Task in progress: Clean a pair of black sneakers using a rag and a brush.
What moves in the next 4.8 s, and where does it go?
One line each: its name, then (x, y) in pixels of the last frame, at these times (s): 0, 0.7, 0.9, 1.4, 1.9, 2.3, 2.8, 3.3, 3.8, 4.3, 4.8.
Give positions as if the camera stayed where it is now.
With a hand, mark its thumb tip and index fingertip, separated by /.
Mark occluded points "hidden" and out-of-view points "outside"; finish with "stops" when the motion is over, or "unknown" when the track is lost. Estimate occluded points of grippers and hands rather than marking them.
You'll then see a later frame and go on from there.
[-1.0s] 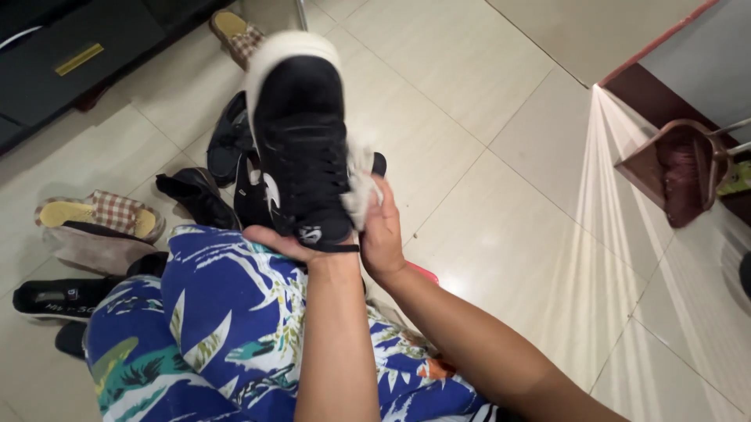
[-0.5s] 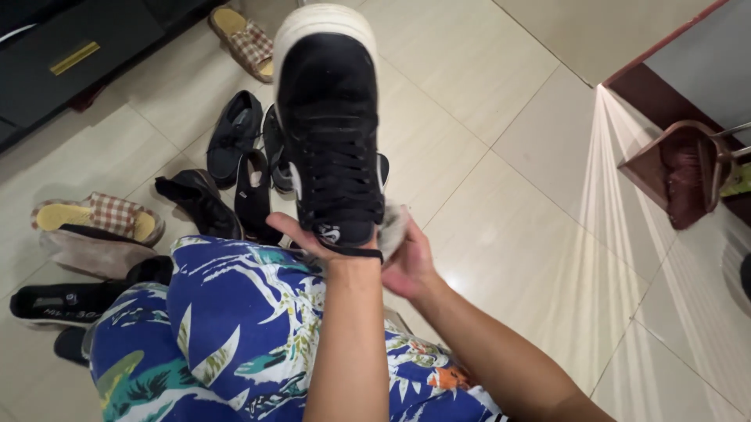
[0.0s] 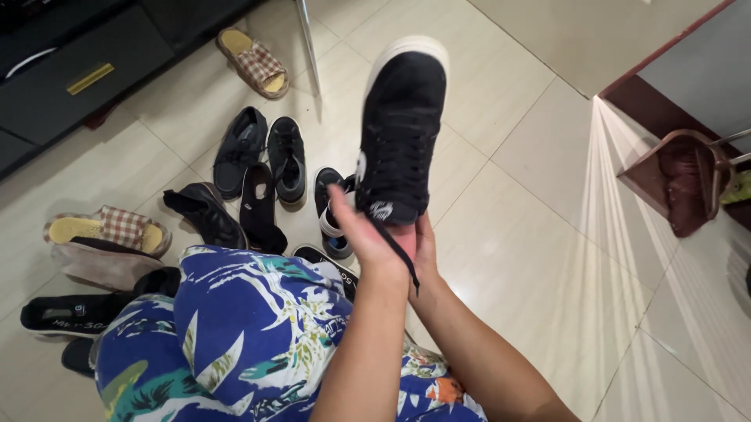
black sneaker with white swoosh and sole: (400, 131) (353, 169) (349, 163) (338, 163) (323, 170) (342, 175) (325, 176) (345, 169) (382, 171) (369, 176) (412, 177)
grey-beige rag: (417, 226) (456, 208) (408, 173) (450, 242) (386, 220) (443, 231) (363, 170) (384, 210) (461, 221) (401, 297) (401, 298)
left hand: (337, 191)/(373, 163) (376, 173)/(384, 193) (365, 179)/(399, 180) (329, 176)/(359, 167) (314, 188)/(345, 170) (299, 189)/(332, 172) (328, 191)/(362, 181) (332, 186)/(369, 178) (392, 184)/(395, 189) (410, 198)/(394, 188) (472, 238)/(437, 238)
right hand: (421, 204)/(387, 196) (431, 190)/(439, 177) (395, 199)/(407, 147) (434, 255)/(427, 232) (395, 247)/(384, 215) (449, 218)/(449, 188) (349, 154)/(371, 157) (381, 225)/(387, 183) (476, 168)/(462, 183) (405, 269)/(407, 276) (412, 247)/(406, 232)

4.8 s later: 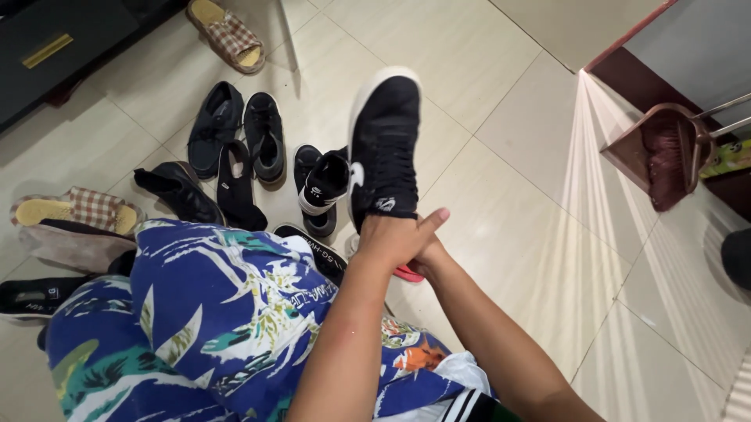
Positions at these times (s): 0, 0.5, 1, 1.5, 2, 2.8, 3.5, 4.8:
black sneaker with white swoosh and sole: (385, 150) (407, 177) (395, 160) (376, 170) (372, 190) (384, 209) (370, 212) (361, 208)
left hand: (443, 210)/(410, 212) (406, 196)/(387, 191) (414, 208)/(398, 197) (377, 197)/(370, 178) (377, 196)/(365, 179) (393, 189)/(374, 207) (369, 199)/(367, 190) (400, 214)/(403, 208)
right hand: (388, 223)/(383, 209) (398, 218)/(387, 222) (402, 205)/(389, 207) (402, 223)/(401, 211) (391, 217)/(419, 170) (426, 182)/(422, 172) (404, 188)/(403, 186) (413, 250)/(418, 247)

